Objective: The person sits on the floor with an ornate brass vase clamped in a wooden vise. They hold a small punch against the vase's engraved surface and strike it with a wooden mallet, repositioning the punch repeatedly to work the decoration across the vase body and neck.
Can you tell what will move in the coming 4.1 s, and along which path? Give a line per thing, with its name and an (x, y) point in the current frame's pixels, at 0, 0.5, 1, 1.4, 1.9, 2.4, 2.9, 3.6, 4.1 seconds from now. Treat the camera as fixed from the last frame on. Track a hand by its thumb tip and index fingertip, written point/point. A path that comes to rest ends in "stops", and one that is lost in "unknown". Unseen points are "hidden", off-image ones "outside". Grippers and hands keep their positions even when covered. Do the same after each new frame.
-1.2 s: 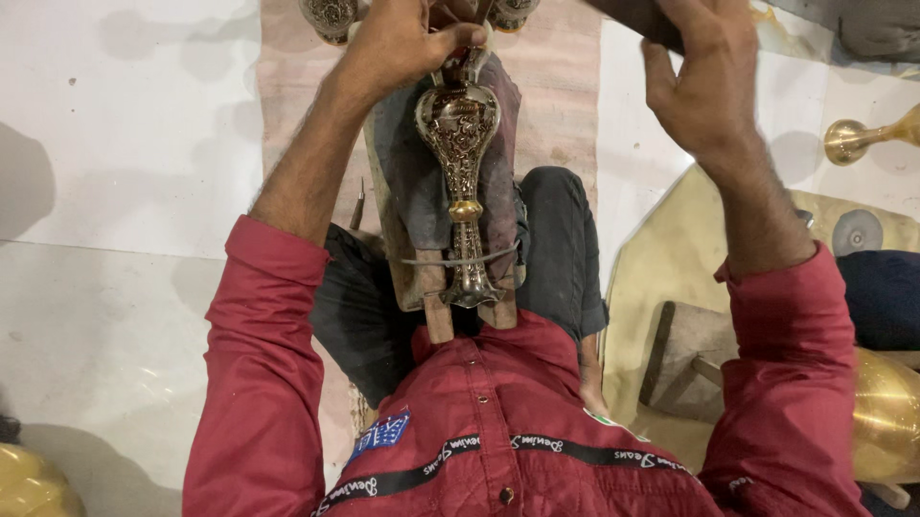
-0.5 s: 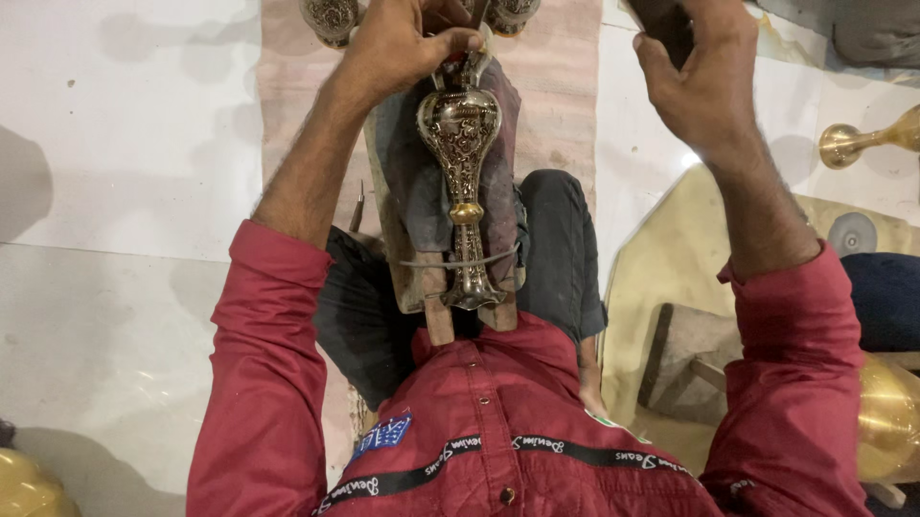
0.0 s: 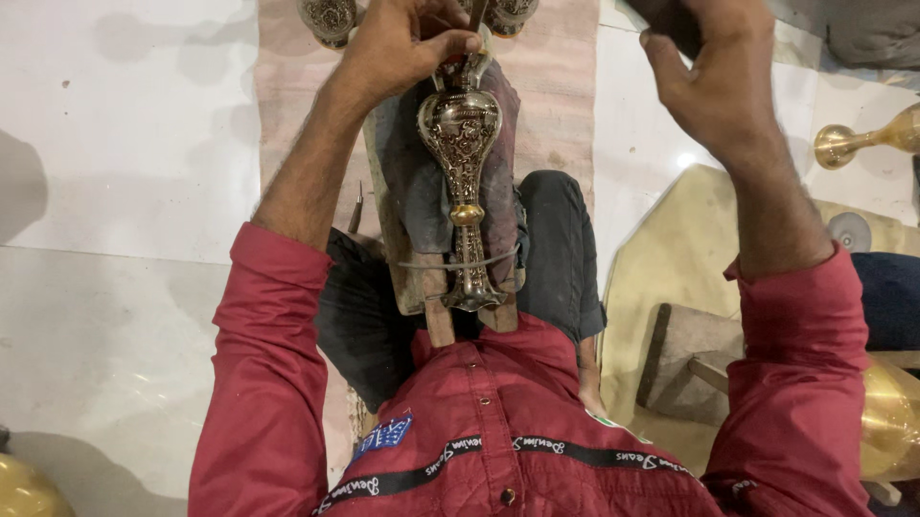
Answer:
small metal punch: (476, 16) (476, 14) (475, 16) (472, 13) (468, 16) (463, 18) (458, 14) (454, 18) (451, 22)
dark wooden mallet stick: (668, 20) (662, 16) (665, 17) (661, 10) (650, 9) (620, 2) outside (638, 1) outside
left hand: (473, 43)/(464, 25) (473, 45)/(462, 27) (471, 39)/(465, 25) (468, 47)/(463, 36) (468, 42)/(460, 28) (467, 42)/(460, 30) (461, 44)/outside (459, 45)/outside (455, 45)/outside
right hand: (658, 40)/(664, 13) (644, 28)/outside (638, 34)/(655, 10) (639, 22)/outside (644, 24)/outside (661, 20)/outside (655, 22)/outside (642, 13)/outside (651, 13)/outside

